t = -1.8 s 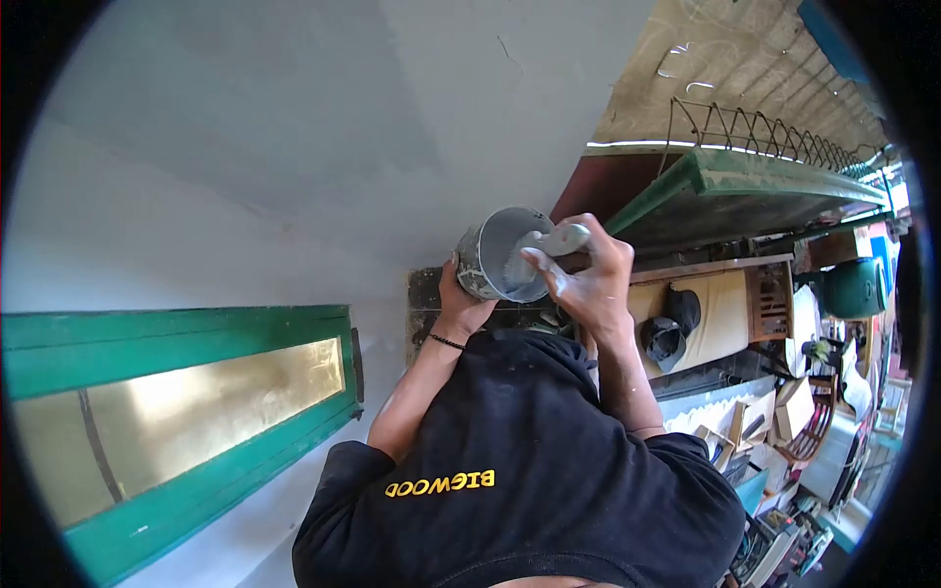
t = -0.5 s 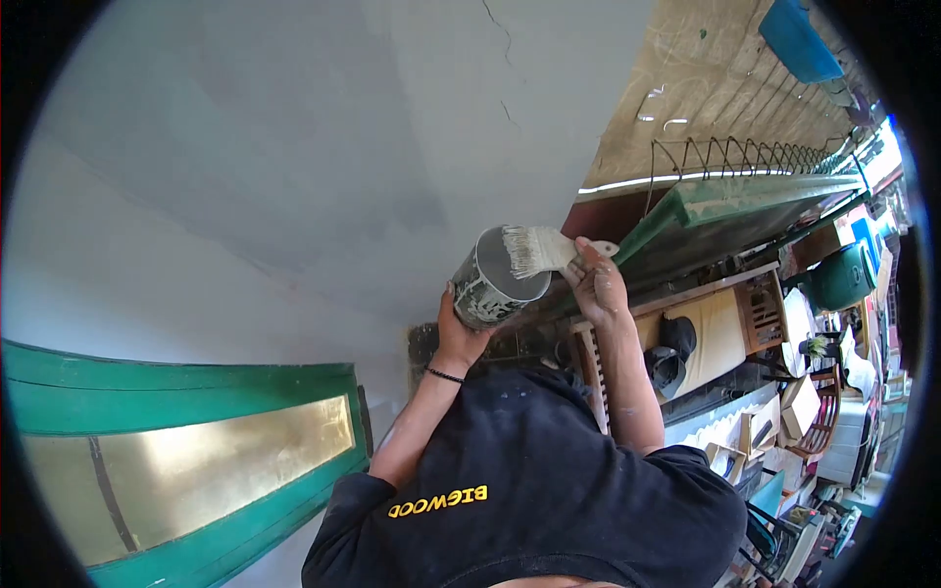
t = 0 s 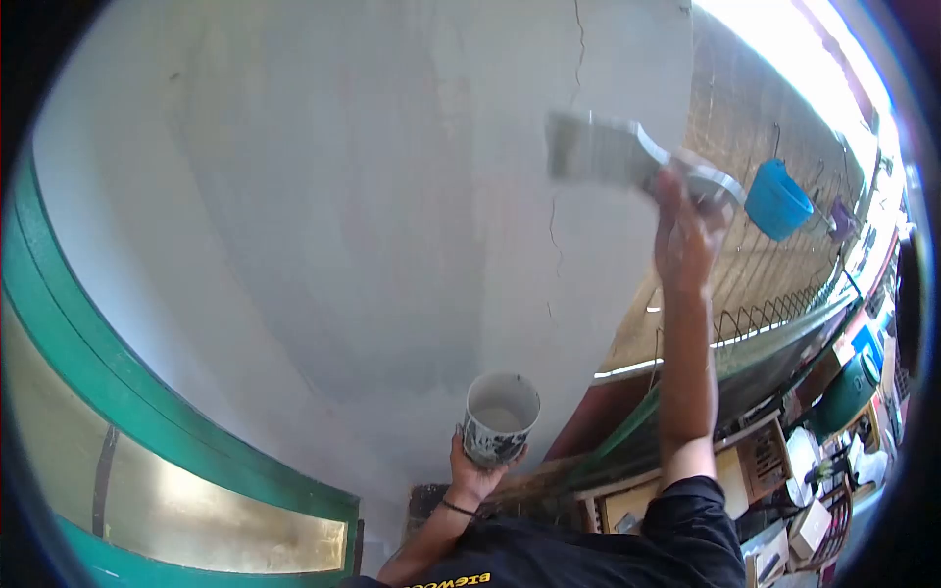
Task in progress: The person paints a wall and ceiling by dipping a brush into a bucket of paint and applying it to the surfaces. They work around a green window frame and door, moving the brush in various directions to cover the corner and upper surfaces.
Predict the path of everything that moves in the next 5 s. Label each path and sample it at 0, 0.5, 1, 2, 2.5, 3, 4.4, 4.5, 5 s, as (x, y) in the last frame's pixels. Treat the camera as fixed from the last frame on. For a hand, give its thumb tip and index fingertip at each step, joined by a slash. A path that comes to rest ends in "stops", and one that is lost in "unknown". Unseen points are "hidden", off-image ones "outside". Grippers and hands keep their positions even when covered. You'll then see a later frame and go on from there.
small paint bucket: (500, 417) (483, 431) (489, 433) (487, 427) (484, 427) (476, 428) (481, 454) (480, 459) (476, 485)
wide paintbrush: (632, 157) (544, 262) (605, 5) (581, 281) (563, 352) (600, 278) (634, 219) (601, 275) (576, 386)
left hand: (456, 427)/(495, 414) (441, 442)/(477, 423) (447, 444)/(482, 427) (449, 434)/(484, 419) (447, 428)/(484, 416) (447, 428)/(486, 418) (462, 458)/(493, 438) (460, 462)/(492, 444) (453, 496)/(491, 473)
right hand: (667, 174)/(673, 158) (555, 296)/(542, 290) (617, 10)/(607, 1) outside (564, 384)/(571, 387) (615, 295)/(604, 272) (640, 252)/(644, 246) (603, 314)/(607, 316) (579, 411)/(579, 388)

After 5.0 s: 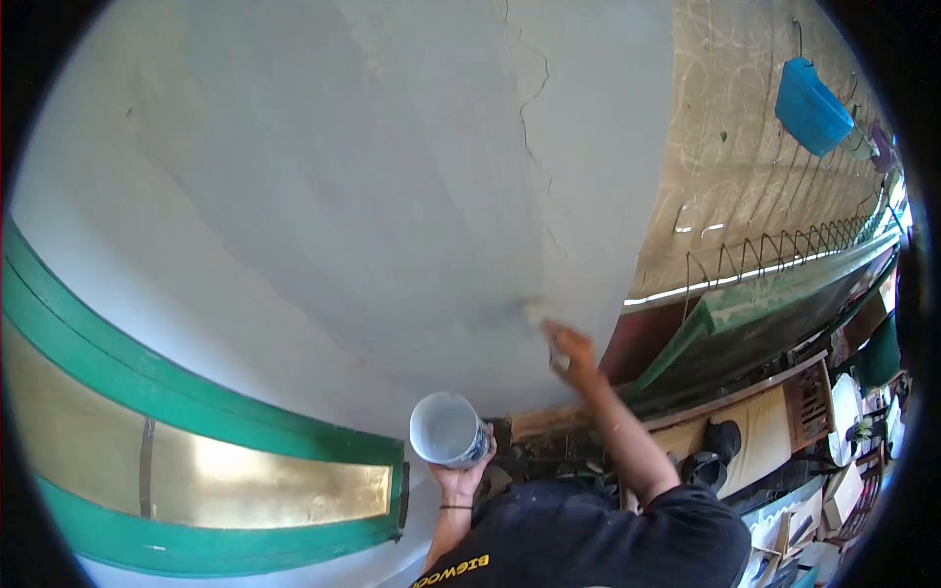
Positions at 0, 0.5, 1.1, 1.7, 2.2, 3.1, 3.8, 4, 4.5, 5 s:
small paint bucket: (447, 431) (458, 430) (458, 438) (456, 415) (446, 377) (435, 389) (457, 398) (458, 424) (448, 457) (452, 443)
wide paintbrush: (545, 329) (558, 119) (559, 321) (559, 271) (559, 331) (555, 368) (584, 255) (569, 305) (570, 357) (609, 165)
left hand: (425, 441)/(462, 418) (433, 441)/(469, 415) (432, 448)/(469, 426) (431, 419)/(465, 401) (425, 382)/(458, 365) (416, 391)/(447, 376) (439, 406)/(472, 385) (439, 430)/(471, 407) (429, 468)/(458, 441) (426, 454)/(462, 426)
right hand: (552, 355)/(546, 333) (572, 161)/(570, 145) (575, 343)/(562, 326) (564, 302)/(570, 303) (571, 347)/(564, 333) (560, 387)/(555, 372) (599, 287)/(611, 298) (579, 331)/(582, 336) (581, 371)/(574, 359) (616, 187)/(653, 224)

